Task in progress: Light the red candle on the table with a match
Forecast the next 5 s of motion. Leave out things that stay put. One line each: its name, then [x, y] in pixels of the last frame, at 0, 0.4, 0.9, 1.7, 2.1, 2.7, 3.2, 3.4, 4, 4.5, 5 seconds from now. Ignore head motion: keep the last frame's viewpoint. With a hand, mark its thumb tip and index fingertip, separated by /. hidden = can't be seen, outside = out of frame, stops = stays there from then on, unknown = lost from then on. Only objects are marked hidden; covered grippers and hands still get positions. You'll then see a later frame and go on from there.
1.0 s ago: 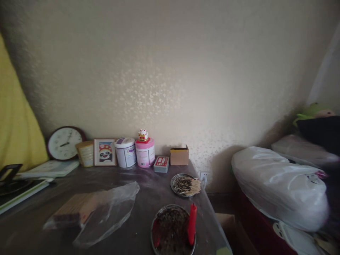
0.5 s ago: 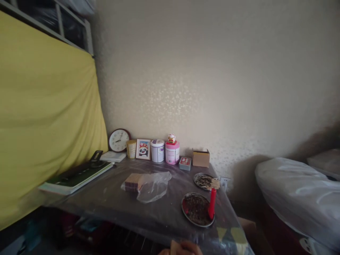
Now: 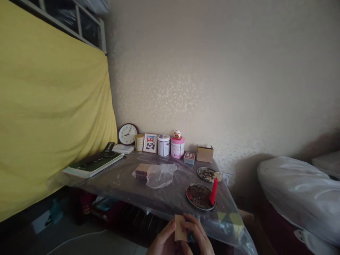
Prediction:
small brown matchbox: [181, 228] [180, 227] [181, 225] [184, 240] [184, 243] [181, 246] [181, 254] outside outside outside [181, 250]
left hand: [175, 221]/[181, 220] [174, 221]/[182, 220] [175, 220]/[182, 216] [179, 228]/[188, 230] [179, 232]/[189, 235] [180, 238]/[188, 236] [181, 249]/[188, 240] [181, 252]/[189, 244] [181, 253]/[190, 247] [183, 251]/[190, 243] [180, 242]/[183, 228]

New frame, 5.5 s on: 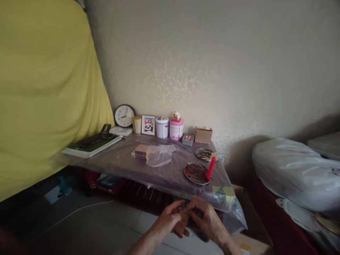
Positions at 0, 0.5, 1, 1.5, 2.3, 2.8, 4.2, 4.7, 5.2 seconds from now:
small brown matchbox: [181, 222] [179, 211] [175, 206] [176, 206] [177, 206] [181, 202] stops
wooden matchstick: [185, 209] [189, 200] hidden hidden hidden hidden hidden hidden hidden
left hand: [183, 215]/[185, 201] [177, 208]/[179, 195] [174, 202]/[175, 190] [174, 202]/[176, 191] [177, 200]/[178, 198] [176, 198]/[179, 194] [182, 207]/[184, 198] stops
right hand: [190, 210]/[187, 213] [192, 199]/[191, 200] [177, 218]/[178, 199] [178, 218]/[179, 199] [181, 215]/[181, 200] [185, 208]/[186, 198] [187, 208]/[187, 198] stops

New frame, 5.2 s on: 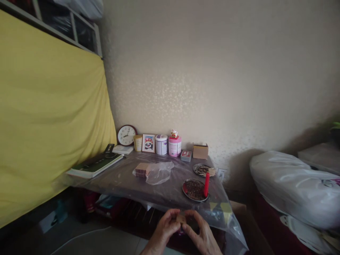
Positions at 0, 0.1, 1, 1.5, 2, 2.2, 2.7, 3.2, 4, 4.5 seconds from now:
small brown matchbox: [181, 219] [181, 219] [184, 204] [181, 205] stops
wooden matchstick: hidden hidden [200, 206] [195, 205] [188, 201] stops
left hand: [178, 224]/[180, 214] [179, 224]/[181, 214] [182, 204]/[184, 201] [178, 203]/[181, 201] stops
right hand: [184, 224]/[183, 217] [185, 224]/[184, 217] [205, 208]/[204, 204] [200, 204]/[199, 201] [193, 206]/[191, 203] stops

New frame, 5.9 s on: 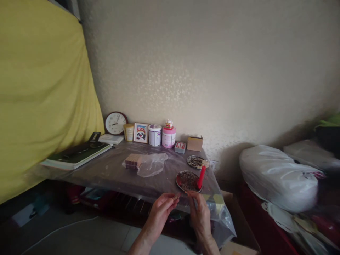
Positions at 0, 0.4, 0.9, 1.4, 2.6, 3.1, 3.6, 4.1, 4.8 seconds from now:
small brown matchbox: [176, 198] [173, 194] [168, 192] stops
wooden matchstick: [186, 192] [191, 191] [199, 190] [200, 188] [211, 174] [212, 168] stops
left hand: [171, 198]/[174, 195] [169, 195]/[173, 193] [165, 192]/[169, 189] [163, 192]/[168, 189] [165, 192]/[169, 190] stops
right hand: [190, 198]/[187, 197] [197, 195]/[195, 195] [203, 195]/[200, 194] [206, 193]/[205, 194] [217, 177]/[216, 178] [218, 169]/[216, 171] stops

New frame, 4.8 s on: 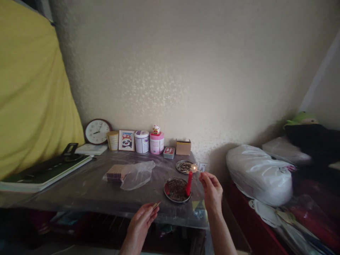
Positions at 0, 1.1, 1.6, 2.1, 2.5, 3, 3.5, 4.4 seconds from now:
wooden matchstick: [198, 171] [197, 172] [196, 172] [196, 172] [196, 172] [196, 173] [196, 172] [218, 178]
right hand: [204, 174]/[205, 176] [202, 175]/[202, 176] [202, 175]/[201, 176] [202, 175]/[201, 176] [202, 175]/[201, 176] [201, 175]/[201, 177] [201, 175]/[201, 177] [224, 179]/[225, 182]

